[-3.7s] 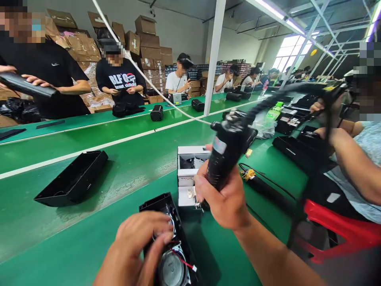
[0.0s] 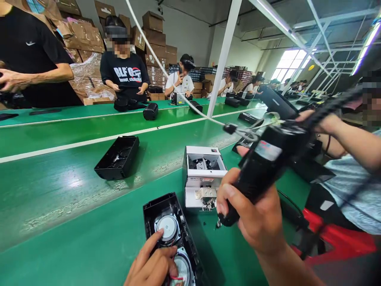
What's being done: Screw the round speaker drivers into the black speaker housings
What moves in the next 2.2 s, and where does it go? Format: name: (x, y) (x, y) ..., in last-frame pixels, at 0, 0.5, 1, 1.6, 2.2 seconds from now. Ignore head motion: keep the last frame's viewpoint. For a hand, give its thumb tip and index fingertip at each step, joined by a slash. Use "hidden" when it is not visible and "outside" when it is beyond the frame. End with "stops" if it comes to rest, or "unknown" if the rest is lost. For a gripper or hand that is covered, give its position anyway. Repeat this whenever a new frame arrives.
black electric screwdriver: (262, 165) (262, 151) (311, 191) (261, 210) (268, 211)
black speaker housing: hidden hidden (173, 246) (175, 257) (172, 261)
right hand: (225, 184)/(240, 154) (222, 169)/(242, 142) (251, 190)/(287, 153) (199, 235)/(201, 238) (203, 237)/(207, 240)

